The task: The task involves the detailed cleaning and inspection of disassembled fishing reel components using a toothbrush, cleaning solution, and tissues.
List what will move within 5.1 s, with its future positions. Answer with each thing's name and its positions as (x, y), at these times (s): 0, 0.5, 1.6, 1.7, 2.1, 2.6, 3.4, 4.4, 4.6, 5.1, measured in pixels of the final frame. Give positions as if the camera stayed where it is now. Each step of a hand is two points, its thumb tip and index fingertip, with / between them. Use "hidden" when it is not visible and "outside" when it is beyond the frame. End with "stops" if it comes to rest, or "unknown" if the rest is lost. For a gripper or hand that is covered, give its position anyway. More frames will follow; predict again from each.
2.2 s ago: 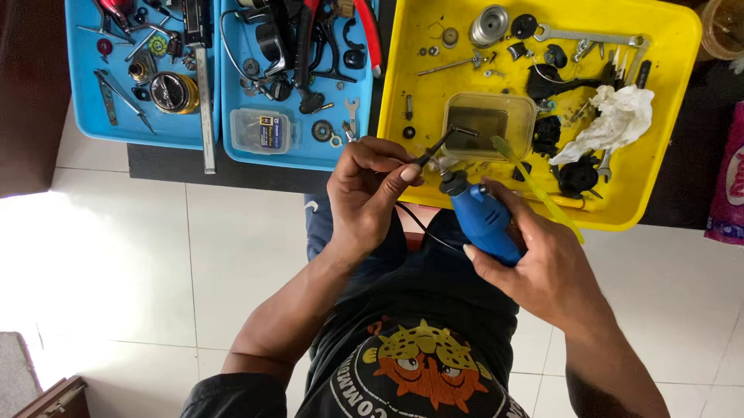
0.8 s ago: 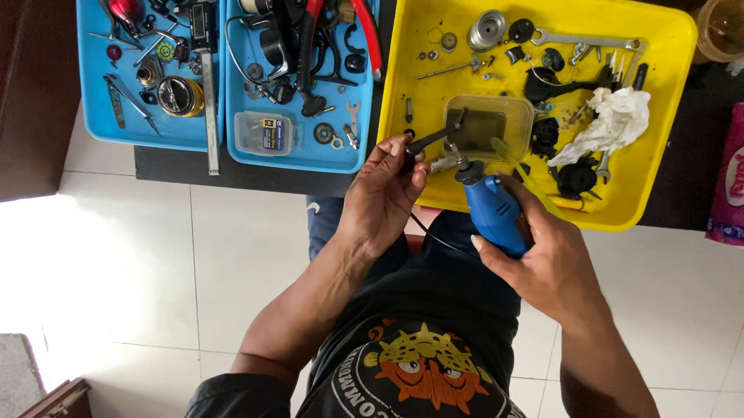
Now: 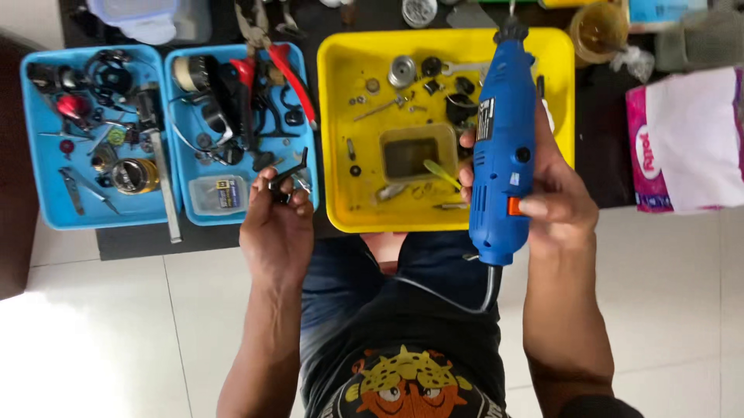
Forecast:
blue rotary tool: (503, 145) (364, 142) (254, 105) (267, 127) stops
black reel handle arm: (288, 173) (170, 170) (280, 163) (286, 154) (356, 147) (384, 151) (392, 160) (398, 167) (399, 171) (408, 170)
yellow-green toothbrush: (448, 178) (448, 178) (448, 178) (448, 178) (448, 178) (472, 202) (482, 174) (471, 183) (469, 184) (472, 174)
left hand: (260, 182)/(269, 176) (147, 198)/(148, 190) (265, 191)/(261, 180) (279, 186)/(275, 172) (325, 162)/(327, 147) (368, 162)/(360, 148) (389, 174)/(373, 162) (395, 176)/(384, 153) (403, 185)/(405, 169) (409, 197)/(418, 196)
right hand: (526, 206)/(519, 84) (346, 162)/(375, 70) (261, 164)/(258, 92) (278, 171)/(281, 108) (450, 202)/(452, 177) (476, 206)/(483, 194) (499, 197)/(487, 166) (482, 210)/(470, 187) (483, 206)/(467, 183) (485, 198)/(474, 174)

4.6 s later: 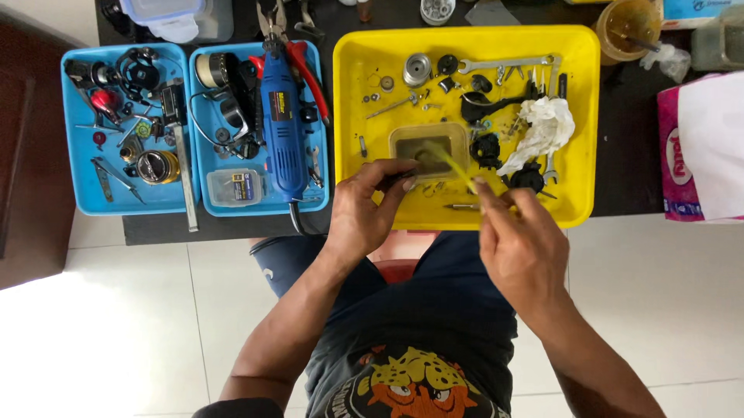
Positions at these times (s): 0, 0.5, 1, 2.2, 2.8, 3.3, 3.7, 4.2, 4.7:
black reel handle arm: (406, 168) (415, 167) (426, 193) (398, 168) (403, 167) (403, 168) (392, 161) (392, 163) (384, 155)
yellow-green toothbrush: (468, 182) (475, 173) (455, 141) (463, 174) (461, 171) (462, 175) (480, 164) (448, 168) (469, 172)
left hand: (409, 182)/(412, 166) (415, 194)/(424, 194) (420, 230)/(408, 197) (393, 178)/(389, 177) (399, 180)/(395, 179) (399, 180)/(393, 179) (393, 169)/(383, 174) (396, 165)/(385, 180) (367, 150)/(373, 180)
right hand: (491, 206)/(475, 182) (494, 198)/(483, 173) (443, 170)/(445, 176) (481, 202)/(472, 183) (475, 191)/(466, 174) (485, 208)/(469, 185) (494, 185)/(493, 158) (477, 191)/(459, 168) (497, 191)/(481, 173)

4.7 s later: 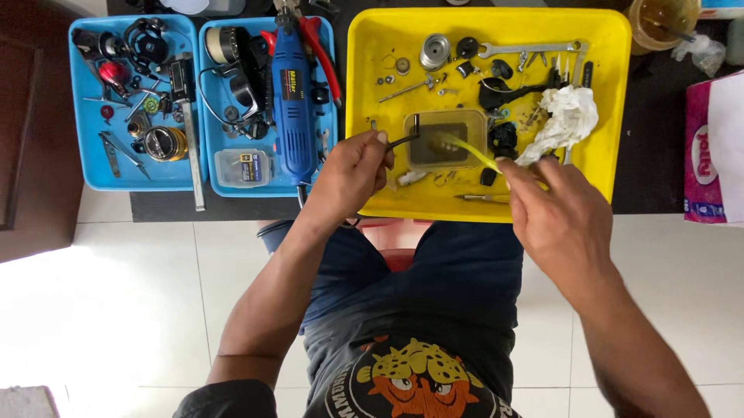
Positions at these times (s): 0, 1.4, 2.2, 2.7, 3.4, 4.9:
black reel handle arm: (400, 140) (414, 161) (422, 160) (422, 159) (426, 136) (393, 145)
yellow-green toothbrush: (488, 161) (481, 179) (486, 170) (488, 169) (508, 163) (486, 149)
left hand: (382, 134)/(387, 166) (402, 146)/(389, 177) (406, 153)/(402, 179) (411, 142)/(405, 179) (421, 148)/(433, 162) (390, 150)/(390, 154)
right hand: (516, 183)/(500, 164) (502, 200)/(489, 178) (508, 195)/(493, 176) (511, 208)/(495, 178) (474, 194)/(469, 187) (510, 166)/(508, 161)

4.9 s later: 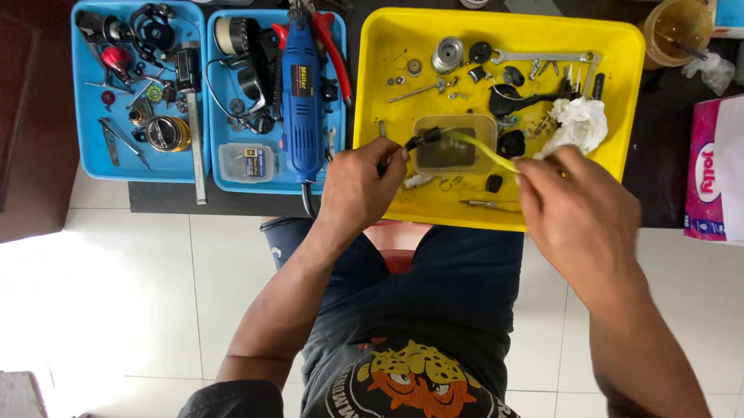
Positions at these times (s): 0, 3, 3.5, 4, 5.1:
black reel handle arm: (403, 150) (433, 172) (430, 166) (417, 161) (422, 166)
yellow-green toothbrush: (499, 159) (475, 170) (475, 170) (475, 170) (517, 173)
black handle knob: (429, 136) (461, 160) (458, 154) (445, 150) (433, 150)
left hand: (401, 155)/(400, 159) (433, 173)/(421, 182) (428, 170)/(416, 180) (415, 172)/(407, 172) (418, 156)/(429, 159)

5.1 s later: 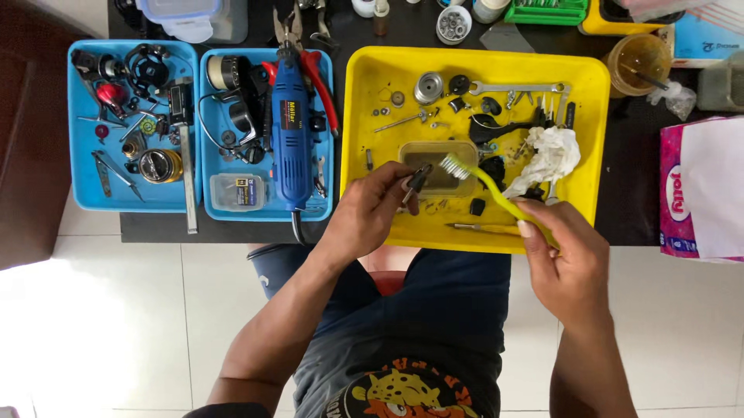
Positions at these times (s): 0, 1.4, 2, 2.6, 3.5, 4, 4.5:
black reel handle arm: (410, 192) (412, 183) (401, 179) (389, 177) (328, 196) (321, 191) (422, 189)
yellow-green toothbrush: (500, 199) (483, 212) (485, 206) (478, 209) (478, 209) hidden hidden
black handle knob: (421, 176) (421, 177) (423, 175) (403, 176) (341, 193) (333, 197) hidden
small round black cap: hidden hidden hidden hidden (364, 183) (369, 178) (448, 181)
left hand: (407, 182)/(418, 184) (407, 181)/(406, 178) (394, 185)/(394, 183) (388, 191)/(384, 184) (348, 204)/(338, 177) (345, 205)/(339, 179) (437, 187)/(439, 184)
right hand: (524, 222)/(517, 200) (501, 225)/(495, 208) (494, 209)/(496, 193) (541, 180)/(545, 161) (392, 183)/(396, 176) (380, 170)/(384, 175) (454, 185)/(452, 173)

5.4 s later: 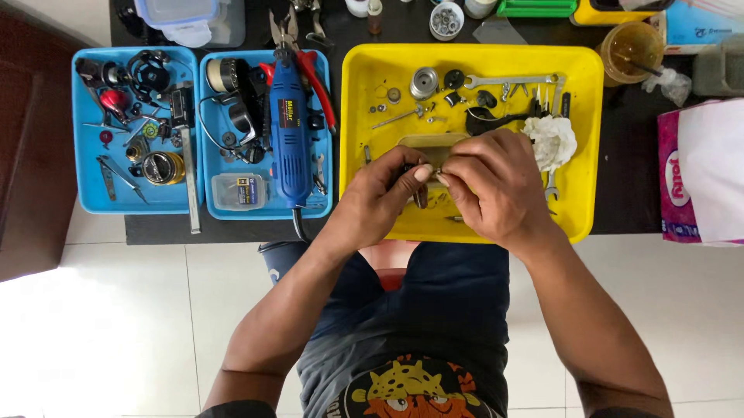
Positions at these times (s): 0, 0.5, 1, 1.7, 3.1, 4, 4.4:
left hand: (425, 168)/(433, 172) (432, 185)/(434, 176) (432, 191)/(435, 187) (431, 180)/(436, 181) (430, 191)/(434, 169) (426, 188)/(432, 180) (426, 163)/(438, 176)
right hand: (441, 177)/(442, 167) (447, 182)/(441, 186) (443, 199)/(446, 187) (444, 185)/(449, 184) (446, 183)/(447, 195) (440, 185)/(442, 182) (426, 174)/(434, 158)

